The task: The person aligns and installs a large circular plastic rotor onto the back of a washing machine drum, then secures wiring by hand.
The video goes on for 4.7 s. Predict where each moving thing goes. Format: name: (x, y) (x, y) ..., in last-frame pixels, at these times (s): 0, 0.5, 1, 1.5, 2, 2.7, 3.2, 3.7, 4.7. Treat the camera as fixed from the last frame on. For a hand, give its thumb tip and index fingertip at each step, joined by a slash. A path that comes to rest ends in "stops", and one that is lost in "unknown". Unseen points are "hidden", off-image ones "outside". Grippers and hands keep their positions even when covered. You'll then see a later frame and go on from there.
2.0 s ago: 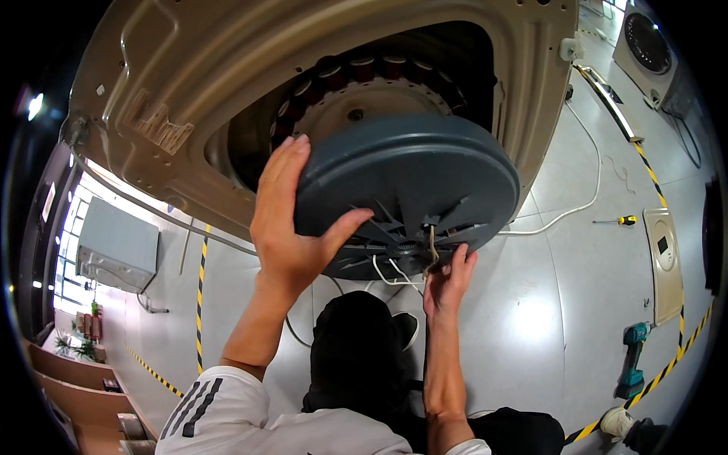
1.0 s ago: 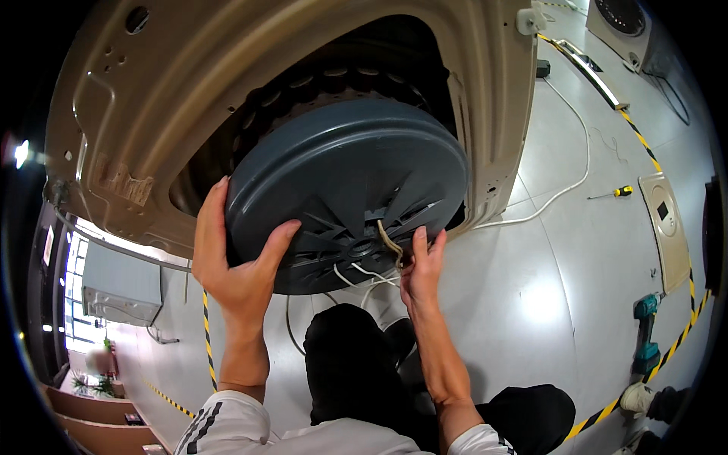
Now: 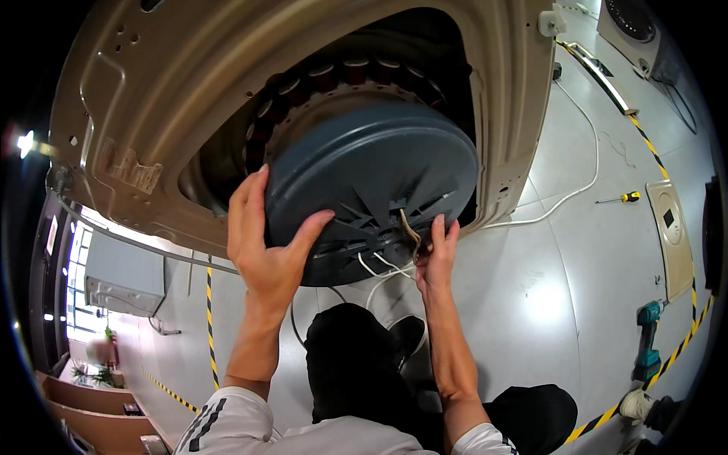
dark gray circular plastic rotor: (372, 200) (369, 187) (364, 172) (365, 166) (357, 151) (350, 141) (345, 139) (346, 133) (345, 142)
left hand: (321, 211)/(266, 169) (318, 193)/(269, 154) (314, 175)/(260, 141) (307, 165)/(254, 134) (296, 168)/(255, 136) (325, 171)/(267, 125) (325, 158)/(266, 111) (335, 152)/(268, 98) (304, 156)/(307, 103)
right hand: (443, 215)/(444, 207) (438, 201)/(440, 194) (442, 189)/(439, 184) (444, 184)/(440, 183) (428, 178)/(427, 172) (416, 172)/(414, 185) (407, 166)/(414, 198) (403, 161)/(415, 189) (371, 168)/(418, 118)

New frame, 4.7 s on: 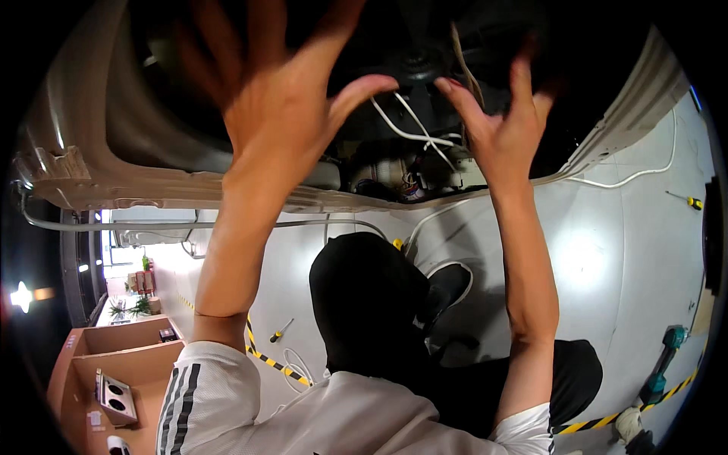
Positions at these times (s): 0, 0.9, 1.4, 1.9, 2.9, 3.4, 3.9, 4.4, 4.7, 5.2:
dark gray circular plastic rotor: (404, 48) (414, 67) (418, 64) (419, 51) (408, 53) (415, 56) (408, 49) (411, 52) (405, 48) (407, 40)
left hand: (337, 66)/outside (379, 101)/(420, 9) (383, 105)/(422, 9) (367, 151)/(345, 93) (327, 153)/(354, 131) (358, 194)/(335, 132) (347, 158)/(247, 97) (361, 142)/(269, 67) (355, 132)/(283, 52) (335, 127)/(225, 75)
right hand: (441, 90)/(520, 33) (455, 106)/(560, 70) (451, 100)/(557, 63) (462, 112)/(526, 53) (494, 111)/(490, 51) (491, 134)/(522, 93) (513, 119)/(535, 106) (473, 122)/(520, 83) (462, 118)/(487, 71) (509, 128)/(548, 103)

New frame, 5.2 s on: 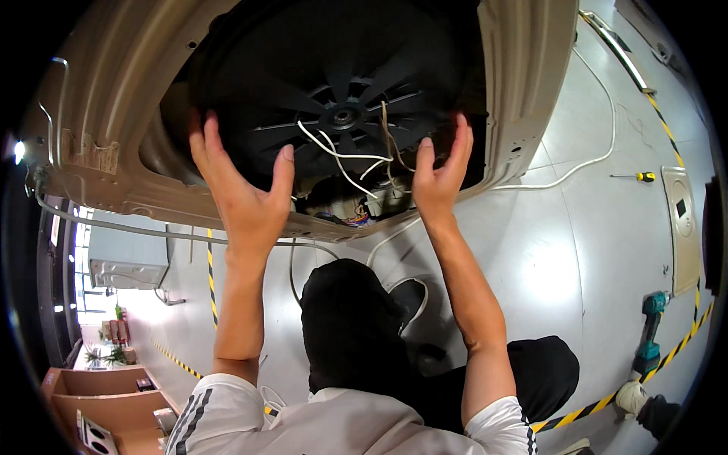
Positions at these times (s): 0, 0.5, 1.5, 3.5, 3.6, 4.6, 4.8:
dark gray circular plastic rotor: (337, 84) (338, 84) (338, 110) (358, 110) (360, 110) (369, 109) (368, 114)
left hand: (287, 150)/(215, 112) (272, 131)/(203, 117) (250, 127)/(210, 137) (233, 126)/(216, 128) (231, 126)/(215, 128) (240, 129)/(221, 135) (232, 125)/(218, 126)
right hand: (428, 141)/(458, 114) (459, 120)/(449, 115) (456, 114)/(441, 108) (463, 109)/(449, 97) (460, 111)/(447, 98) (473, 98)/(448, 85) (469, 88)/(447, 78)

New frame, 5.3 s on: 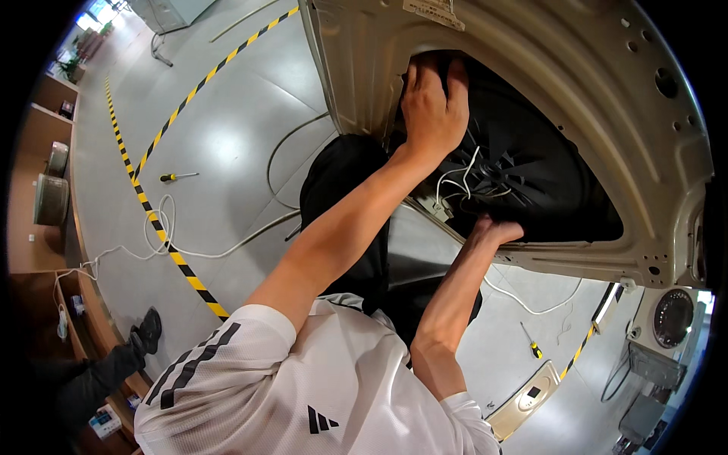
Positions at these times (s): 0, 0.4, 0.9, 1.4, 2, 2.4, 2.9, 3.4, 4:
left hand: (458, 66)/(449, 53) (453, 70)/(445, 50) (462, 74)/(450, 58) (456, 82)/(448, 64) (464, 93)/(451, 69) (466, 77)/(453, 62) (469, 76)/(456, 58) (468, 77)/(456, 62) (463, 83)/(449, 64)
right hand: (534, 207)/(530, 186) (534, 207)/(531, 186) (532, 209)/(530, 189) (527, 212)/(527, 194) (513, 210)/(515, 192) (517, 205)/(516, 188) (529, 204)/(521, 181) (529, 208)/(525, 187) (517, 208)/(519, 190)

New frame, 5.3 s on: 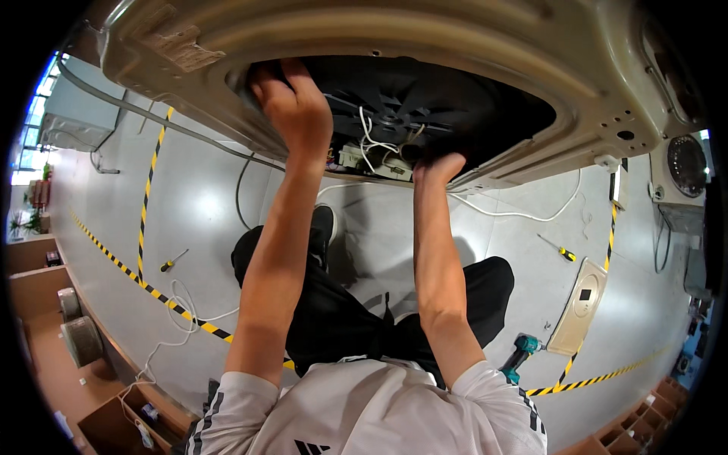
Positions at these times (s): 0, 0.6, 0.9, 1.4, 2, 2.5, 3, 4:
left hand: (294, 60)/(280, 47) (310, 78)/(287, 65) (320, 133)/(327, 126) (321, 124)/(341, 113) (329, 123)/(360, 114) (328, 123)/(353, 116) (334, 120)/(356, 115) (346, 123)/(362, 116)
right hand: (467, 136)/(458, 118) (450, 142)/(441, 128) (440, 134)/(425, 129) (438, 135)/(426, 124) (432, 138)/(410, 121) (430, 137)/(414, 124) (434, 133)/(417, 112) (439, 134)/(427, 114)

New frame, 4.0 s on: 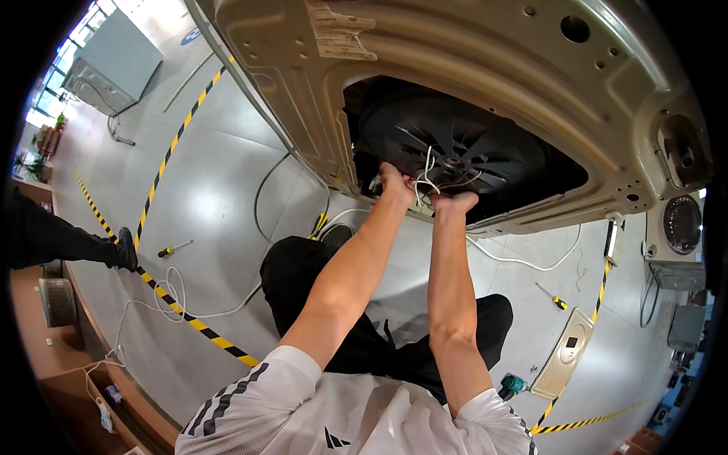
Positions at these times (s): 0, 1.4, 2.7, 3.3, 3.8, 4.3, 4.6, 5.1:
dark gray circular plastic rotor: (455, 148) (502, 167) stops
left hand: (388, 153)/(404, 150) (387, 184)/(392, 189) (378, 304)/(373, 299) (213, 332)/(217, 343) (185, 371)/(190, 380) (169, 309)/(175, 320) (179, 329)/(180, 338) (195, 357)/(199, 364)
right hand: (469, 180)/(461, 160) (427, 251)/(419, 253) (400, 328)/(403, 333) (452, 412)/(442, 424) outside outside outside outside

